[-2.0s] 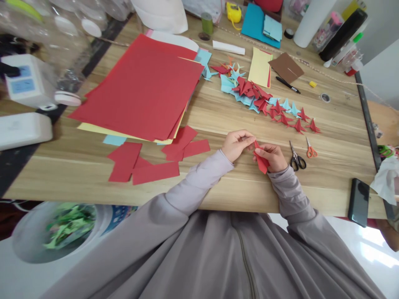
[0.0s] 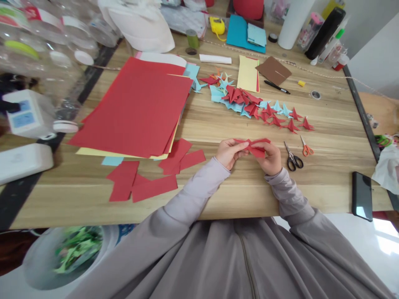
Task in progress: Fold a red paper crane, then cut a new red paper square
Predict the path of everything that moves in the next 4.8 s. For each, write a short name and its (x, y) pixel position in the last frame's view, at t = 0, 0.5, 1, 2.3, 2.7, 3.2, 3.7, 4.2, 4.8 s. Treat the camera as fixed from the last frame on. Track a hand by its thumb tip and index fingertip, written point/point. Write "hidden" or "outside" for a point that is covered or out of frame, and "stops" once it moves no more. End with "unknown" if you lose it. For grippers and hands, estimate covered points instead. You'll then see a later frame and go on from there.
partly folded red paper crane: (256, 148) (256, 150) (254, 139) (256, 145) (257, 145) (257, 145) (258, 145) (258, 148) (259, 144)
left hand: (250, 144)/(248, 143) (253, 149)/(250, 148) (248, 142)/(245, 142) (259, 155)/(254, 156) (260, 156)/(253, 157) (259, 157)/(251, 158) (262, 159)/(253, 161) stops
right hand: (252, 152)/(251, 148) (252, 154)/(251, 154) (267, 141)/(266, 133) (249, 152)/(251, 152) (250, 151)/(252, 151) (249, 151)/(251, 152) (255, 143)/(256, 151) (264, 139)/(264, 148) (253, 146)/(254, 152)

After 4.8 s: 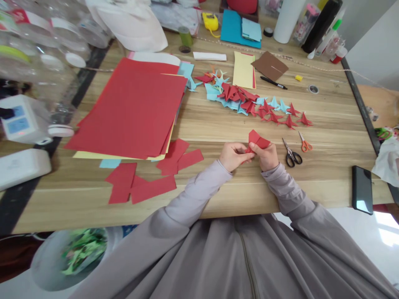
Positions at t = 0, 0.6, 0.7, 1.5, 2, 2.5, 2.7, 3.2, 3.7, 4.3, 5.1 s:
partly folded red paper crane: (257, 141) (252, 145) (252, 145) (257, 137) (262, 137) (264, 133) (268, 132) (232, 138) (238, 139) (237, 144) (239, 145)
left hand: (260, 156)/(251, 157) (258, 154)/(253, 157) (257, 153)/(251, 157) (256, 149)/(249, 152) (254, 148)/(251, 151) (248, 150)/(250, 138) (244, 145)/(241, 135) (244, 142)/(241, 138) (248, 145)/(245, 140) (248, 147)/(246, 147) (249, 148)/(248, 144)
right hand: (251, 143)/(252, 150) (256, 139)/(257, 147) (256, 139)/(257, 146) (253, 140)/(254, 144) (253, 139)/(254, 143) (258, 134)/(256, 138) (259, 134)/(259, 136) (242, 152)/(242, 140) (250, 144)/(252, 143) (249, 149)/(249, 146) (251, 149)/(251, 146)

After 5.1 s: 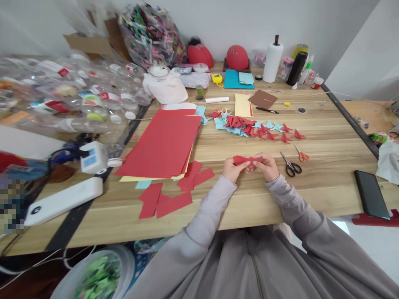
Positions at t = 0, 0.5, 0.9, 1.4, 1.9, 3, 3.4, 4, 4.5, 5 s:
partly folded red paper crane: (243, 160) (244, 164) (243, 165) (243, 164) (243, 164) (242, 163) (242, 163) (243, 164) (245, 164) (245, 169)
left hand: (252, 162)/(250, 159) (253, 165)/(252, 162) (252, 166)/(252, 163) (253, 166)/(253, 162) (253, 166)/(253, 163) (254, 165)/(252, 163) (253, 164)/(253, 162) (253, 164)/(254, 161) (240, 156)/(246, 153) (247, 160)/(251, 163)
right hand: (253, 162)/(253, 160) (254, 164)/(255, 163) (254, 164)/(255, 163) (254, 165)/(254, 163) (255, 163)/(257, 164) (257, 160)/(255, 161) (261, 160)/(257, 161) (252, 164)/(253, 161) stops

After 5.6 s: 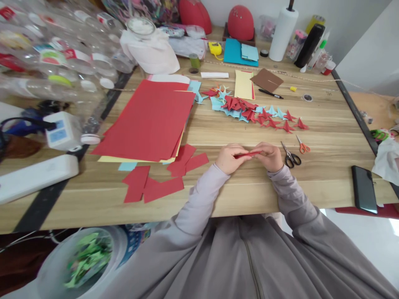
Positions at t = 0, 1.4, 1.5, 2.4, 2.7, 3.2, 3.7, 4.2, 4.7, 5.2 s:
partly folded red paper crane: (247, 154) (247, 155) (247, 155) (246, 156) (245, 156) (246, 155) (248, 157) (242, 167) (242, 168) (240, 170)

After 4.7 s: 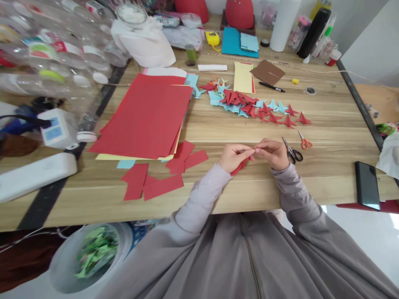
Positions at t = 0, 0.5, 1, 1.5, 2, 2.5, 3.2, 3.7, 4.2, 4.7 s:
partly folded red paper crane: (242, 164) (240, 167) (249, 148) stops
left hand: (256, 150)/(255, 157) (257, 152)/(255, 155) (249, 151)/(248, 153) (248, 150)/(247, 154) (245, 149)/(243, 153) (247, 150)/(245, 153) (246, 153)/(245, 155) (246, 154)/(247, 155) (247, 152)/(248, 153) (248, 151)/(248, 151)

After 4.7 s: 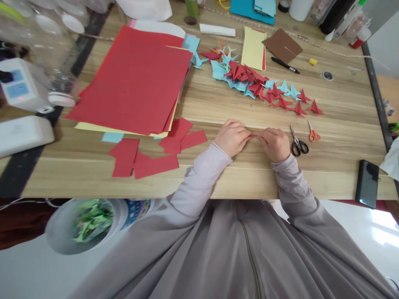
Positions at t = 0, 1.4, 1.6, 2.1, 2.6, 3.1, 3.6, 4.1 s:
right hand: (257, 135)/(257, 137) (254, 139)/(253, 140) stops

